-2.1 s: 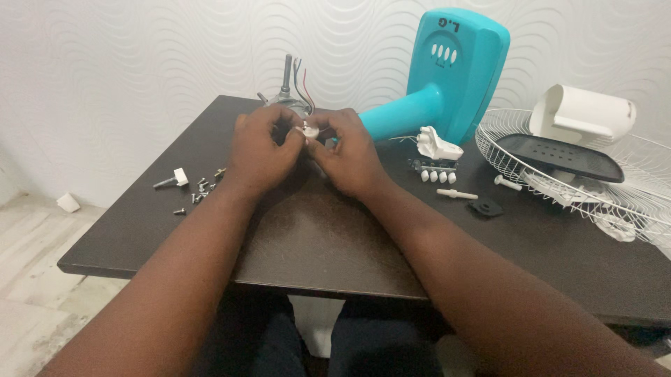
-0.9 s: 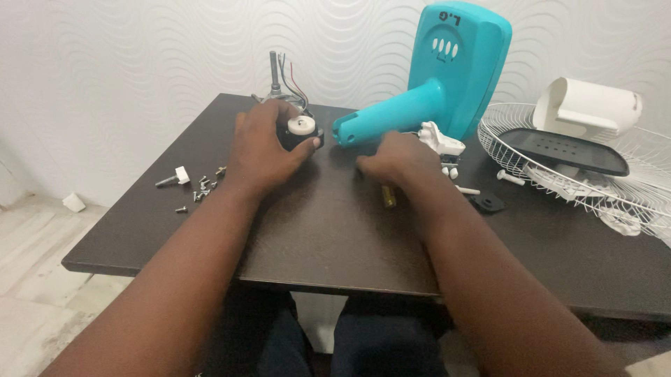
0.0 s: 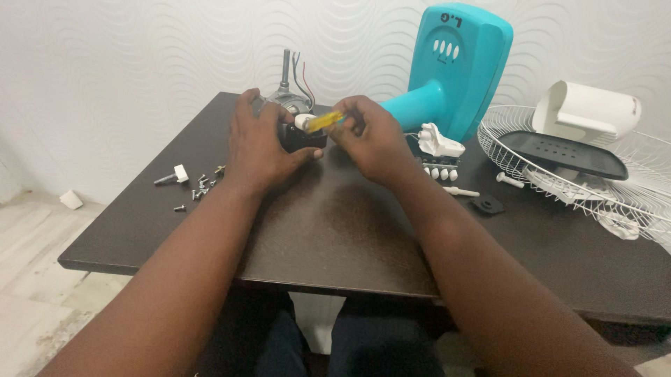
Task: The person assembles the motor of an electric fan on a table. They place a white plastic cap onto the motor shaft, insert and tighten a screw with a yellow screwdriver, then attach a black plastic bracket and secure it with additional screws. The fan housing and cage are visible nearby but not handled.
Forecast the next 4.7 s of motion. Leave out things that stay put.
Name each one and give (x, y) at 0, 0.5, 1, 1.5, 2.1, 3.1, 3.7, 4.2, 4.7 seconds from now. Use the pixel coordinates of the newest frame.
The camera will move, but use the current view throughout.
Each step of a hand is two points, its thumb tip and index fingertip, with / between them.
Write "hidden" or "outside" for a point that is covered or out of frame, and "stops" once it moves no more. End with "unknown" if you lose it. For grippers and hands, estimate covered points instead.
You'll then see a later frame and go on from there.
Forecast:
metal fan motor with black gearbox: (289, 112) (290, 117) (282, 117) (288, 119) (295, 121) stops
round white plastic cap: (304, 121) (309, 131) (309, 132) (311, 135) (318, 140) stops
yellow screwdriver: (327, 120) (355, 89) (358, 99) (357, 106) (353, 94) (357, 102) (354, 93) (368, 101) (370, 109)
left hand: (316, 156)/(283, 118) (317, 159)/(273, 97) (308, 159)/(260, 77) (307, 161)/(267, 84) (310, 165)/(279, 85) stops
right hand: (331, 129)/(337, 115) (330, 109)/(333, 104) (334, 109)/(341, 99) (334, 116)/(349, 100) (327, 113)/(331, 112) (330, 112)/(344, 132) (340, 106)/(329, 117) (339, 99)/(341, 112) (341, 104)/(347, 122)

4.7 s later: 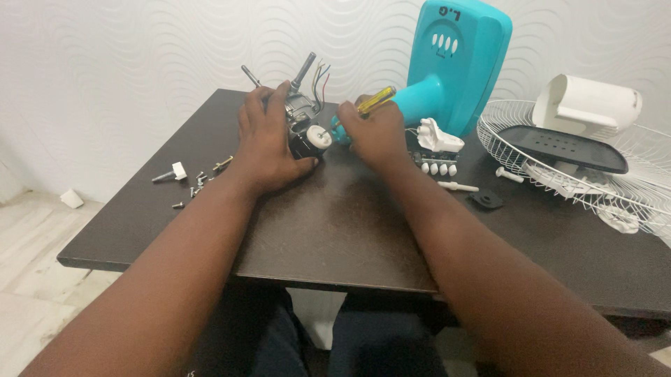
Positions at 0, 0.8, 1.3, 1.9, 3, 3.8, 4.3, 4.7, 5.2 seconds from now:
yellow screwdriver: (369, 105) (364, 99) (362, 89) (363, 103) (357, 92) (364, 95) (361, 88) stops
right hand: (340, 100)/(346, 119) (338, 98)/(345, 112) (338, 95)/(338, 108) (335, 107)/(344, 126) (335, 102)/(325, 123) (336, 95)/(335, 129) (342, 88)/(334, 110) (335, 91)/(334, 119) (335, 89)/(335, 123)

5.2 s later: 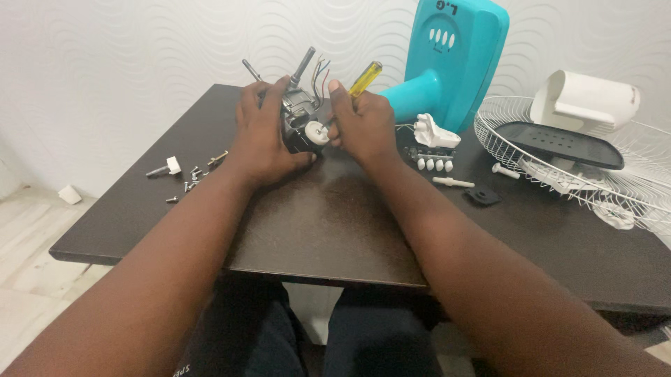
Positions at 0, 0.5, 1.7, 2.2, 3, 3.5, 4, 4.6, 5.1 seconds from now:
metal fan motor with black gearbox: (295, 111) (288, 111) (279, 110) (275, 109) stops
round white plastic cap: (316, 132) (316, 118) (310, 111) (311, 108) (311, 103) (308, 107) (311, 112) stops
yellow screwdriver: (361, 85) (373, 88) (376, 106) (355, 110) (334, 125) (333, 128) (330, 139) (323, 160) (328, 164)
left hand: (307, 162)/(283, 80) (298, 138)/(269, 82) (293, 128)/(265, 83) (293, 123)/(255, 77) (294, 115)/(254, 78) (289, 104)/(256, 91) (284, 109)/(242, 98) (282, 105)/(249, 85) (281, 108)/(247, 89)
right hand: (333, 84)/(333, 118) (349, 83)/(339, 99) (351, 96)/(350, 97) (326, 113)/(338, 100) (308, 129)/(330, 108) (314, 127)/(329, 117) (321, 135)/(324, 124) (331, 156)/(330, 149) (340, 155)/(342, 152)

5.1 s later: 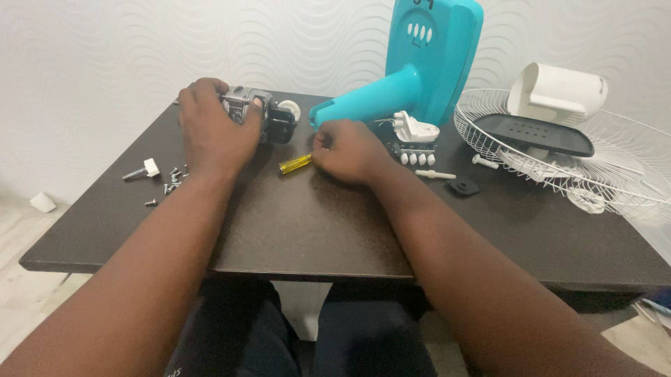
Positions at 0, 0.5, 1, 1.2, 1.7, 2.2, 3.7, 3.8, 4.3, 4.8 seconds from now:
round white plastic cap: (289, 110) (288, 108) (289, 108) (289, 109) (288, 108) (282, 103) (286, 104) (285, 103) (289, 104) (294, 90)
white plastic gear pin: (435, 174) (435, 174) (396, 172) (380, 171) (338, 168) (300, 130) (289, 129) (285, 128) (287, 130) (279, 119)
left hand: (256, 106)/(220, 88) (258, 107)/(215, 100) (260, 106)/(218, 101) (258, 107)/(216, 101) (263, 109)/(216, 103) (262, 109)/(216, 99) (266, 109)/(221, 106) (265, 107)/(220, 106) (259, 103)/(217, 98) (241, 89)/(213, 95)
right hand: (319, 152)/(322, 149) (350, 162)/(351, 155) (398, 154)/(415, 153) (384, 154)/(393, 152) (342, 171)/(333, 162) (304, 121)/(308, 119) (291, 136)/(299, 130) (286, 139)/(296, 130) (294, 127)/(309, 105) (290, 127)/(310, 98)

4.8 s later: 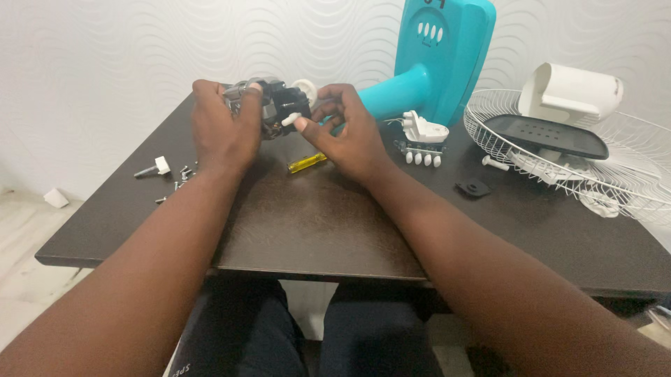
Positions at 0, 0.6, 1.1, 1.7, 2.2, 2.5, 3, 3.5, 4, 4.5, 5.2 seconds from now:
metal fan motor with black gearbox: (256, 104) (257, 97) (261, 93) (266, 92) (266, 92) (265, 93) (266, 99) (266, 101) (262, 109) stops
round white plastic cap: (304, 90) (303, 86) (305, 84) (312, 88) (310, 86) (309, 88) (310, 93) (309, 96) (304, 106) stops
white plastic gear pin: (290, 119) (299, 121) (303, 120) (307, 121) (306, 120) (306, 120) (306, 124) (305, 128) (301, 135) stops
left hand: (252, 90)/(225, 95) (267, 89)/(225, 87) (278, 96)/(235, 88) (288, 101)/(245, 91) (289, 100)/(243, 89) (287, 99)/(244, 91) (285, 98)/(242, 94) (282, 97)/(241, 95) (280, 97)/(237, 98) (273, 99)/(231, 100) (276, 105)/(230, 97)
right hand: (300, 127)/(320, 99) (291, 137)/(317, 140) (296, 129)/(310, 136) (300, 124)/(316, 143) (298, 122)/(314, 143) (299, 121)/(315, 139) (299, 134)/(320, 143) (292, 138)/(314, 143) (307, 139)/(324, 143) (321, 141)/(326, 139) (337, 130)/(348, 135)

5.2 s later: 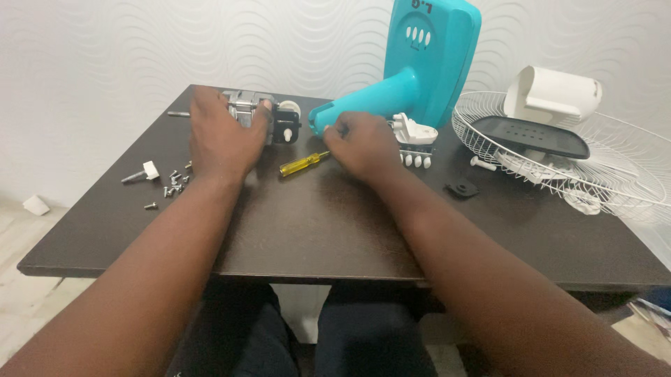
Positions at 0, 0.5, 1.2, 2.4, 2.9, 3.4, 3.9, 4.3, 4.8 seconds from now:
black plastic gearbox cover: (461, 188) (461, 188) hidden (301, 116) (288, 126) (281, 128) stops
left hand: (266, 106)/(219, 98) (265, 106)/(222, 102) (266, 105)/(222, 101) (261, 101)/(214, 98) stops
right hand: (327, 131)/(339, 136) (374, 168)/(384, 165) (408, 173)/(436, 174) (307, 107)/(309, 105) (292, 142)/(303, 119) (287, 152)/(287, 136) (286, 152)/(289, 135) (288, 146)/(294, 131) (291, 141)/(298, 123)

